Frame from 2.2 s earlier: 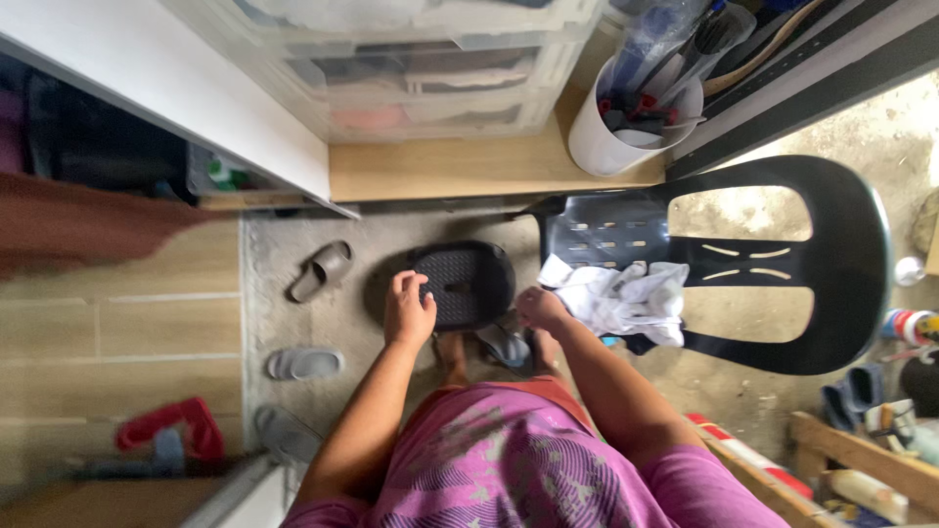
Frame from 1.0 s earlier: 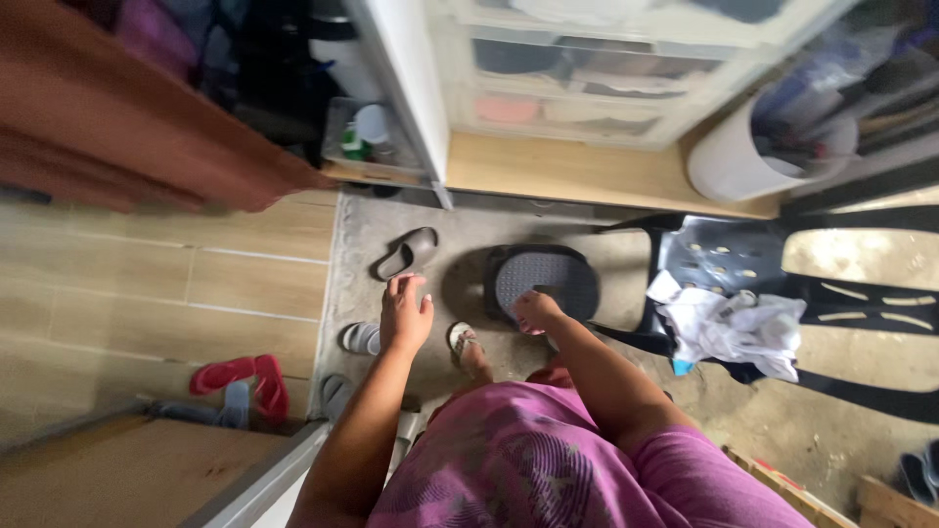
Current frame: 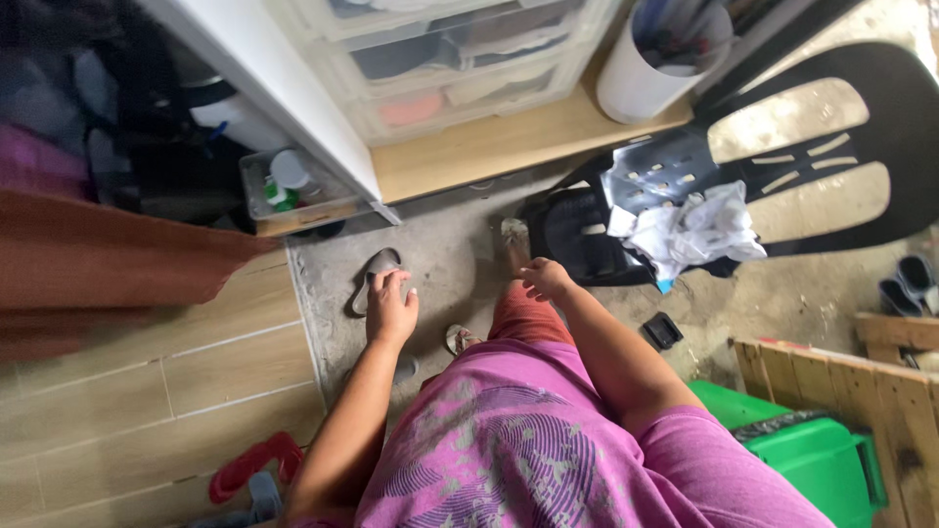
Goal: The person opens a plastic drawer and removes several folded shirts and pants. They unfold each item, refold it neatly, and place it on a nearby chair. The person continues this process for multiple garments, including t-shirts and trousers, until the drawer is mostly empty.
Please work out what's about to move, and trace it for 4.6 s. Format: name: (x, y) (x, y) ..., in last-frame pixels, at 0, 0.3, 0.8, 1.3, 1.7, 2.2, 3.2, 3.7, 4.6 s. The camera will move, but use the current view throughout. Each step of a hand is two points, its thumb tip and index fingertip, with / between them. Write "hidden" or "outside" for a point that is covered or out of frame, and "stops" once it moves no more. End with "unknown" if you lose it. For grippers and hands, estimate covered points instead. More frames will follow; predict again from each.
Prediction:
clear plastic drawer: (458, 51) (458, 51) (458, 51) (458, 51) (428, 63) (439, 145) (425, 156) stops
folded white shirt: hidden hidden hidden hidden hidden (534, 72) (557, 102) (603, 25) (752, 209)
left hand: (413, 292)/(406, 277) (425, 268)/(420, 251) (400, 132)/(401, 123) (377, 179)/(378, 172) (387, 161)/(386, 150) (465, 222)/(462, 192) (545, 160)/(526, 153) (590, 28)/(586, 6) (741, 225)/(749, 210)
right hand: (521, 270)/(523, 273) (517, 257)/(519, 260) (475, 93)/(468, 93) (435, 87)/(425, 95) (442, 111)/(441, 99) (468, 230)/(454, 226) (675, 134)/(651, 119) (676, 137)/(629, 145) (802, 201)/(797, 189)

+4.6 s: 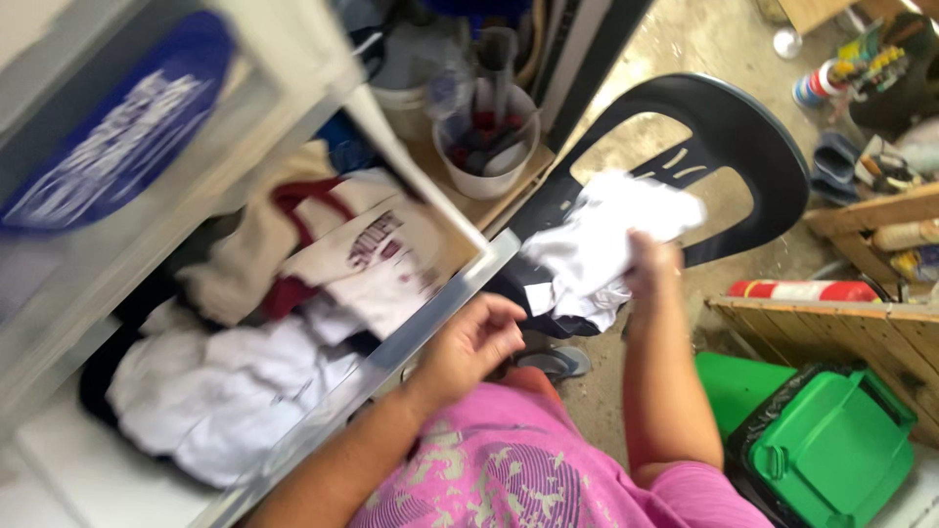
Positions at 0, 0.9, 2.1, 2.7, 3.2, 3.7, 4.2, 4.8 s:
folded white shirt: (609, 235) (525, 274) stops
cream and maroon Snoopy shirt: (359, 249) (359, 249) (359, 249) (318, 265) (308, 268) (112, 374) (251, 344) (260, 344)
left hand: (514, 338)/(517, 319) (547, 320)/(547, 303) (311, 289)/(318, 294) (337, 309)/(356, 288) (129, 318)/(173, 277) outside (139, 414)/(99, 409) (167, 400)/(130, 393)
right hand: (629, 227)/(626, 213) (577, 264)/(573, 264) (350, 364)/(313, 301) (337, 352)/(307, 297) (112, 328)/(118, 272) outside (235, 307)/(214, 270) (213, 462)/(187, 422)

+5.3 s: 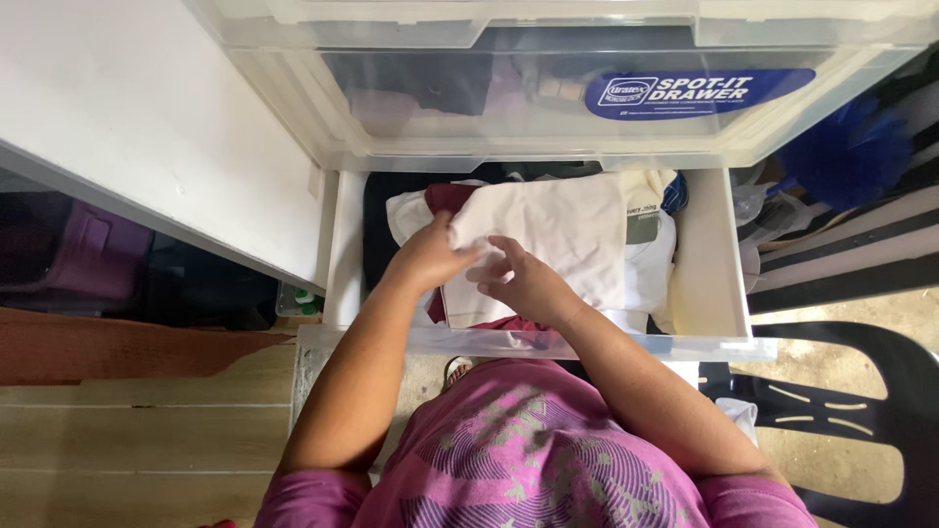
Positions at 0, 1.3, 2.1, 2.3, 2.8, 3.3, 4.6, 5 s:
cream and maroon Snoopy shirt: (536, 249) (644, 225) (574, 235) (576, 233) (608, 231) (589, 233) (570, 233) (601, 259)
left hand: (481, 254)/(452, 227) (666, 232)/(666, 234) (594, 211)/(592, 182) (599, 221)/(575, 181) (613, 237)/(589, 175) (556, 176)/(570, 195) (583, 224)/(609, 231) (620, 215)/(649, 212)
right hand: (481, 289)/(492, 237) (849, 194)/(854, 183) (620, 256)/(650, 220) (657, 231)/(683, 216) (716, 217)/(720, 208) (626, 232)/(639, 220) (601, 272)/(581, 228) (714, 281)/(784, 223)

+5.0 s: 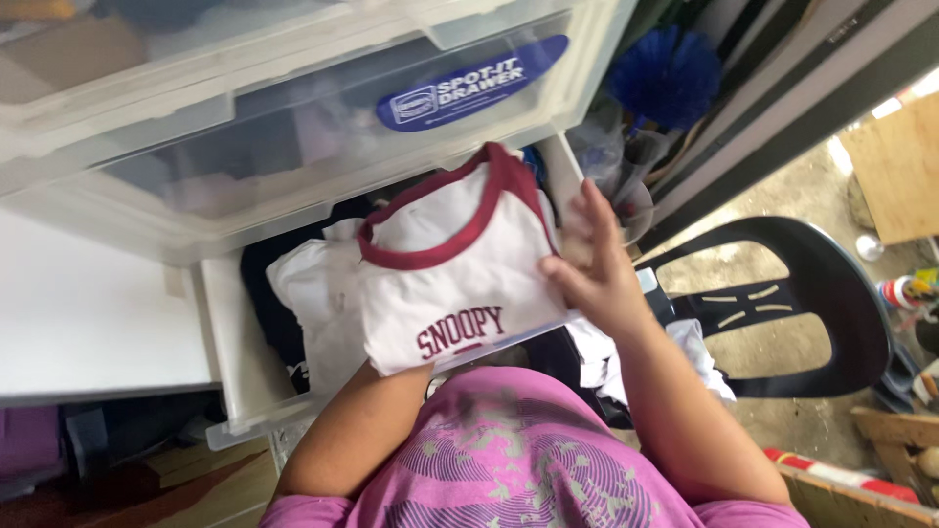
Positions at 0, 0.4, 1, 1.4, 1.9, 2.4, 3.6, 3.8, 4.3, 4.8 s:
cream and maroon Snoopy shirt: (455, 271) (639, 283) (725, 341) (641, 328) (627, 328) stops
green and cream striped shirt: (473, 196) (473, 196) (473, 196) (473, 196) (473, 196) (473, 196) (430, 269) (428, 279) (364, 284) (412, 286)
left hand: (447, 228)/(473, 215) (598, 262)/(619, 257) (693, 362)/(695, 357) (654, 381)/(653, 376) (698, 359)/(701, 344) (532, 318)/(537, 292) (343, 251)/(385, 223) (354, 265)/(386, 228) (251, 298)/(290, 253) (297, 291)/(261, 270)
right hand: (541, 262)/(583, 185) (720, 289)/(715, 254) (731, 352)/(726, 330) (676, 334)/(670, 320) (720, 269)/(717, 263) (578, 202)/(571, 183) (519, 250)/(482, 253) (492, 247)/(450, 251) (431, 203)/(425, 188) (501, 223)/(506, 198)

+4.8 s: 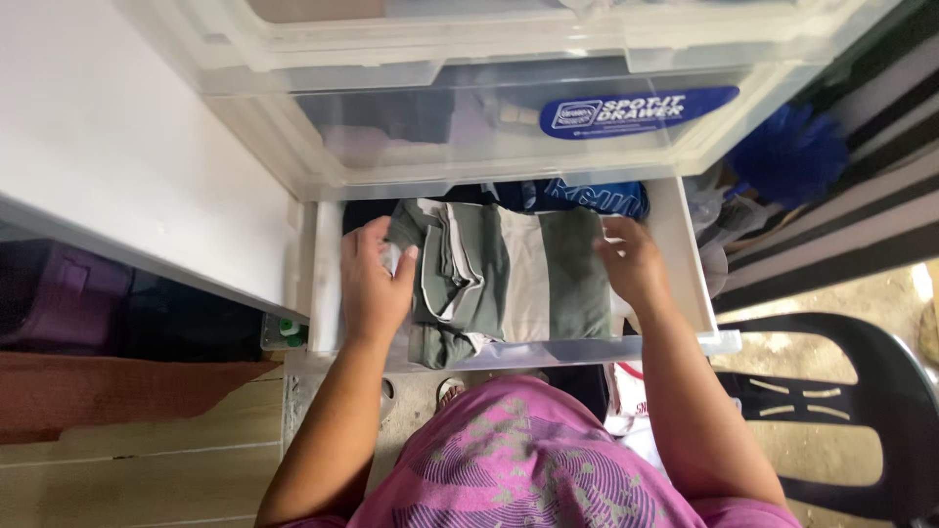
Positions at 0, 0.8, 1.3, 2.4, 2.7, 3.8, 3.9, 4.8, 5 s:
green and cream striped shirt: (502, 279) (497, 279) (494, 275) (504, 278) (498, 279) (501, 274) (512, 269) (359, 317) (320, 296)
left hand: (413, 253)/(387, 226) (446, 292)/(406, 270) (467, 301)/(457, 274) (423, 258)/(432, 250) (454, 274)/(432, 242) (425, 275)/(392, 226) (460, 282)/(441, 246) (391, 242)/(417, 227) (354, 241)/(379, 222)
right hand: (596, 245)/(605, 224) (525, 275)/(528, 251) (475, 265)/(485, 241) (552, 239)/(541, 223) (537, 254)/(530, 243) (568, 252)/(568, 244) (568, 245)/(569, 229) (546, 200)/(539, 192) (520, 182)/(511, 180)

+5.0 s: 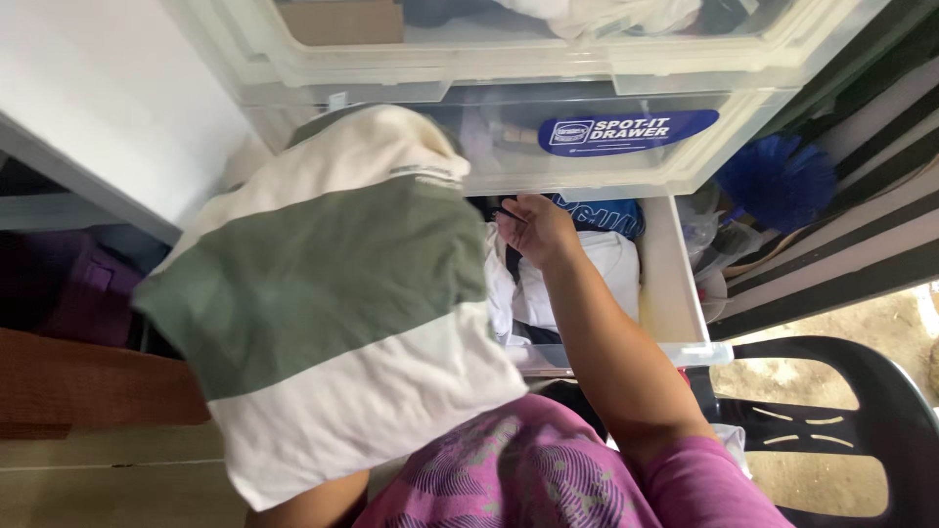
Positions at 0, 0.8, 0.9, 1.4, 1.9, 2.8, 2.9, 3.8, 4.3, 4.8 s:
clear plastic drawer with blue label: (506, 139) (550, 170) (558, 185) (525, 245) stops
green and cream striped shirt: (335, 301) (328, 284) (318, 279) (496, 225) (737, 128) (633, 188) (636, 188) (623, 189) (645, 177) (706, 138)
left hand: (369, 248)/(392, 231) (406, 212)/(422, 193) (432, 202)/(445, 183) (557, 166)/(560, 140) (629, 56)/(650, 21) (583, 118)/(551, 128) (583, 105)/(565, 93) (583, 99)/(559, 73) (614, 223)/(606, 169) (648, 125)/(671, 111)
right hand: (526, 198)/(518, 196) (544, 252)/(531, 252) (532, 279)/(532, 277) (604, 414)/(578, 396) outside/(936, 0) (715, 156)/(732, 123) (719, 143)/(731, 107) (617, 117)/(647, 74) (710, 278)/(675, 168) (781, 181)/(774, 105)

